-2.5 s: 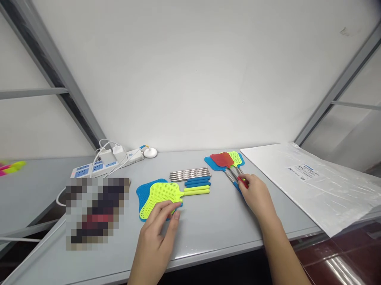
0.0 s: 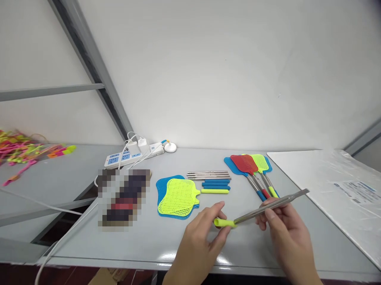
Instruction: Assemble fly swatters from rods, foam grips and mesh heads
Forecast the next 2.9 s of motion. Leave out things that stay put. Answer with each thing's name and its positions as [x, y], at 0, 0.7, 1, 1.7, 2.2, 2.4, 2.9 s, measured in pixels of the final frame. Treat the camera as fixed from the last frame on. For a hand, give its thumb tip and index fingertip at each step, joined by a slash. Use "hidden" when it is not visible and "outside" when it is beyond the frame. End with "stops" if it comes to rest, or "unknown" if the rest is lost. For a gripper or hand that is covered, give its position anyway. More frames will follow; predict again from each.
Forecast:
lime green foam grip: [223, 223] [218, 227] [212, 233] [213, 241] [205, 244] [203, 239] [186, 234]
telescopic metal rod: [271, 207] [280, 220] [268, 220] [261, 233] [249, 242] [245, 239] [214, 228]
left hand: [225, 227]/[228, 207] [216, 233]/[224, 217] [217, 234]/[223, 222] [221, 243]/[228, 230] [211, 238]/[214, 219] [181, 220]/[211, 207] [173, 214]/[197, 210]
right hand: [268, 205]/[266, 202] [277, 219]/[276, 218] [270, 217]/[268, 219] [245, 237]/[243, 234] [251, 249]/[244, 246] [244, 245]/[237, 248] [216, 232]/[212, 233]

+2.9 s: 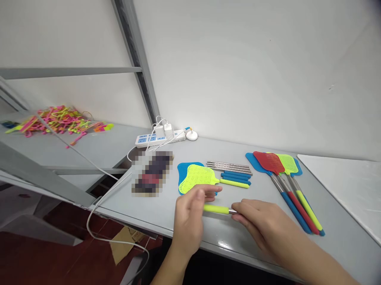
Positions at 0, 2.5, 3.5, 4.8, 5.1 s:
lime green foam grip: [212, 209] [221, 224] [224, 225] [240, 224] [252, 231]
telescopic metal rod: [236, 212] [256, 216] [263, 226] [277, 225] [293, 235]
lime green mesh swatter head: [198, 179] hidden [332, 226] [355, 222] [378, 238]
left hand: [199, 190]/[219, 192] [235, 220]/[242, 233] [238, 229]/[244, 227] [248, 233]/[258, 221] [263, 242]/[271, 226]

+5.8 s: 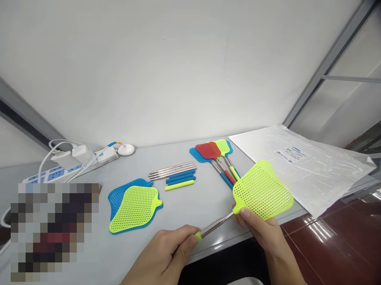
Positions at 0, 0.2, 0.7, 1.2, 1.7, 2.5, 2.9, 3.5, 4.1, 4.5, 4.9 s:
lime green foam grip: [185, 236] [185, 235] [193, 231] [196, 237] [202, 238] [190, 225] [185, 220] outside outside outside outside
telescopic metal rod: [217, 224] [216, 217] [223, 210] [225, 214] [228, 216] [220, 214] [224, 210] [180, 235] [197, 233] [195, 234] [178, 232]
lime green mesh swatter head: [263, 192] [259, 187] [262, 185] [265, 183] [267, 186] [269, 199] [270, 201] [269, 204] [281, 190] [276, 205] [298, 174]
right hand: [241, 210]/[240, 221] [239, 202]/[243, 218] [245, 193]/[247, 200] [245, 195]/[245, 204] [247, 196]/[245, 222] [232, 199]/[232, 215] [234, 199]/[238, 219] [235, 198]/[248, 215] [201, 219]/[210, 244] [190, 222]/[208, 241] [238, 187]/[250, 207]

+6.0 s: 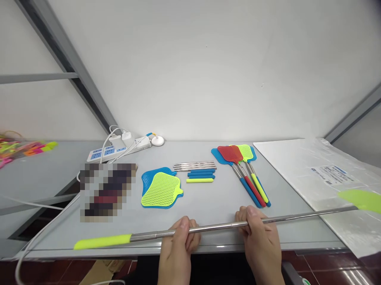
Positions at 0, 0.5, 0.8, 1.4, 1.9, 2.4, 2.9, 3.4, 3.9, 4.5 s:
lime green foam grip: [102, 241] [108, 243] [125, 244] [92, 242] [101, 241] [103, 228] [109, 235] [141, 236] [116, 222] [170, 223]
telescopic metal rod: [241, 224] [251, 217] [252, 218] [244, 221] [243, 208] [243, 205] [253, 205] [262, 214] [254, 220] [276, 235]
lime green mesh swatter head: [366, 200] [359, 189] [357, 188] [352, 185] [348, 183] outside hidden hidden hidden [364, 245]
left hand: [188, 214]/[185, 247] [178, 216]/[173, 248] [174, 217]/[169, 249] [145, 211]/[141, 243] [125, 219]/[129, 243] [124, 215]/[126, 224] [121, 220]/[133, 229] [148, 224]/[166, 230] [123, 215]/[141, 218] [176, 214]/[192, 224]
right hand: [246, 207]/[253, 232] [270, 199]/[280, 224] [280, 194]/[289, 217] [257, 202]/[270, 226] [253, 197]/[251, 209] [253, 198]/[248, 201] [257, 201]/[252, 200] [230, 219]/[226, 216] [238, 218]/[235, 215] [214, 232]/[216, 227]

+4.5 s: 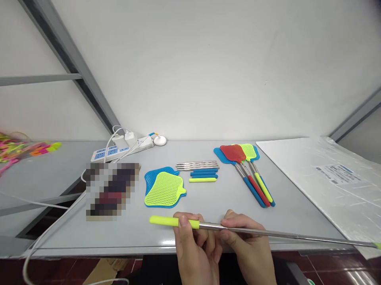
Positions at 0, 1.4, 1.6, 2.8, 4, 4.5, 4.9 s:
lime green foam grip: [174, 222] [132, 209] [126, 217] [150, 217] [172, 216] [184, 213] [222, 207]
telescopic metal rod: [283, 235] [227, 195] [226, 200] [218, 205] [211, 204] [216, 196] [234, 182]
lime green mesh swatter head: [378, 245] [346, 177] [348, 182] [291, 196] [263, 190] [262, 172] [270, 130]
left hand: [180, 213]/[196, 223] [143, 202]/[155, 208] [137, 206]/[152, 208] [163, 206]/[177, 208] [183, 204]/[195, 203] [168, 187]/[186, 194] unknown
right hand: [219, 231]/[221, 226] [245, 189]/[241, 189] [237, 195]/[235, 194] [251, 187]/[237, 184] [246, 194]/[230, 182] [249, 173]/[232, 169] [218, 190]/[205, 181]

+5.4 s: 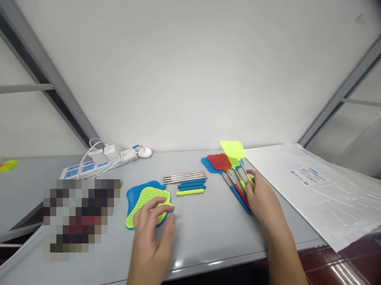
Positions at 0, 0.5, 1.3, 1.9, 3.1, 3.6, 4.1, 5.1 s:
lime green foam grip: [253, 188] [244, 188] hidden hidden [248, 196] stops
telescopic metal rod: [245, 172] [237, 176] hidden hidden [236, 177] stops
lime green mesh swatter head: [233, 150] [227, 160] stops
lime green foam grip: [190, 192] [190, 192] [189, 196] [194, 214] [162, 262] [160, 230] [183, 233] [196, 232]
telescopic metal rod: hidden hidden hidden hidden [217, 224] [217, 222] [268, 227] [251, 215]
left hand: [171, 217]/[174, 213] [128, 219]/[132, 218] [198, 212]/[198, 198] [191, 215]/[193, 215] [156, 264]/[105, 245] [151, 232]/[121, 231] [188, 232]/[193, 221] [208, 232]/[209, 218]
right hand: [250, 181]/[247, 173] [244, 183]/[241, 178] [184, 169]/[183, 171] [178, 176]/[180, 178] [208, 227]/[205, 221] [212, 224]/[207, 219] [253, 225]/[249, 222] [245, 211]/[244, 213]

